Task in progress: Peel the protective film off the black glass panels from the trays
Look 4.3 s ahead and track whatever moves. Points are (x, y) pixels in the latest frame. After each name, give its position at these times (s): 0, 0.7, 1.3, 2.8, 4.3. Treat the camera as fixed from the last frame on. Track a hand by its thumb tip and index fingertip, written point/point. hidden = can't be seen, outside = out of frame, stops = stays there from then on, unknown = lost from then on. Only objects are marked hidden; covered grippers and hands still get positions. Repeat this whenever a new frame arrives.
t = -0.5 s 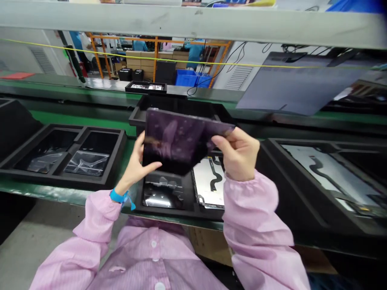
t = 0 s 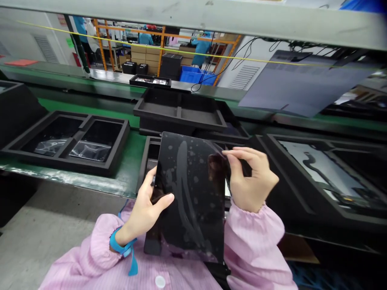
black glass panel with film: (189, 197) (186, 186) (191, 168) (181, 153) (189, 138)
left hand: (175, 192)/(163, 166) (172, 176)/(159, 148) (182, 174)/(163, 142) unknown
right hand: (232, 159)/(227, 159) (222, 159)/(215, 156) (265, 160)/(262, 178) (201, 194)/(194, 203) (199, 118)/(196, 126)

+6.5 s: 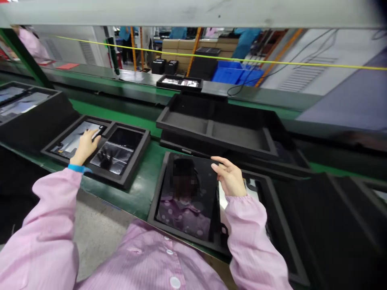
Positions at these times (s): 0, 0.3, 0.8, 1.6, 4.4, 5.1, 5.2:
black glass panel with film: (187, 197) (196, 180) (195, 180) (230, 235) (232, 208) (184, 185) (180, 180)
left hand: (103, 138)/(102, 131) (146, 166)/(154, 160) (185, 183)/(172, 159) (201, 225)/(189, 172) (171, 162)/(176, 149) (165, 170)/(163, 156) (160, 168)/(158, 154)
right hand: (211, 165)/(211, 159) (237, 159)/(239, 157) (220, 221)/(222, 207) (349, 277)/(293, 272) (254, 171)/(258, 187) (200, 173)/(203, 177) (198, 172)/(199, 173)

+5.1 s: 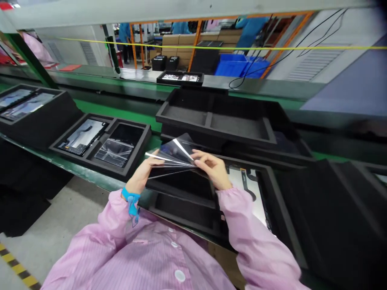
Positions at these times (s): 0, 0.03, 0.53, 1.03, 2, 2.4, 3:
black glass panel with film: (180, 171) (176, 167) (107, 105) (116, 141) stops
black glass panel with film: (247, 195) (247, 195) (239, 196) (242, 202) (167, 145) (195, 189) (209, 213)
left hand: (163, 160)/(162, 147) (159, 158)/(157, 147) (158, 141)/(153, 132) (133, 144)/(135, 134) (181, 161)/(164, 147) unknown
right hand: (195, 161)/(200, 165) (194, 160)/(196, 162) (222, 168)/(220, 166) (217, 164)/(217, 167) (222, 164)/(203, 166) (238, 157)/(235, 159) (253, 198)/(234, 200)

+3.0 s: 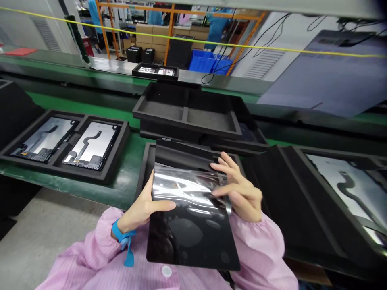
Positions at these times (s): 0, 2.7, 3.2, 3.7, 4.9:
black foam tray: (186, 109) (186, 109) (186, 109) (186, 109) (181, 116)
black glass panel with film: (190, 209) (183, 196) (184, 193) (190, 195) (15, 144)
right hand: (226, 190)/(211, 193) (200, 150)/(209, 162) (200, 152)/(208, 163) (211, 149)/(213, 160) (177, 131)/(179, 121)

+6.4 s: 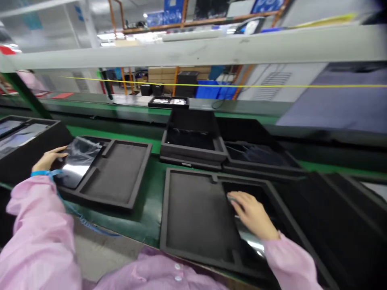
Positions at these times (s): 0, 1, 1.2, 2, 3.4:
black glass panel with film: (254, 222) (264, 194) (224, 184) (216, 229) (225, 252)
left hand: (70, 145)/(67, 148) (191, 212)/(190, 204) (199, 206)/(175, 183) (204, 224)/(181, 190) (199, 229)/(190, 191)
right hand: (227, 202)/(220, 197) (271, 152)/(273, 160) (271, 174)/(267, 176) (214, 191)/(209, 191) (252, 251)/(223, 220)

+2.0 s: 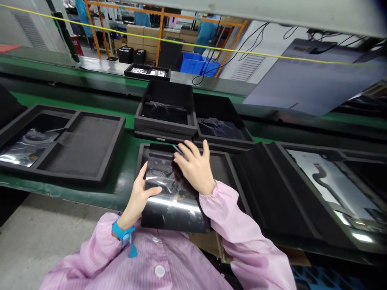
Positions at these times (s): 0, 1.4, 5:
black glass panel with film: (172, 189) (172, 204) (226, 187)
right hand: (177, 160)/(173, 160) (194, 201)/(175, 180) (287, 234)/(237, 230)

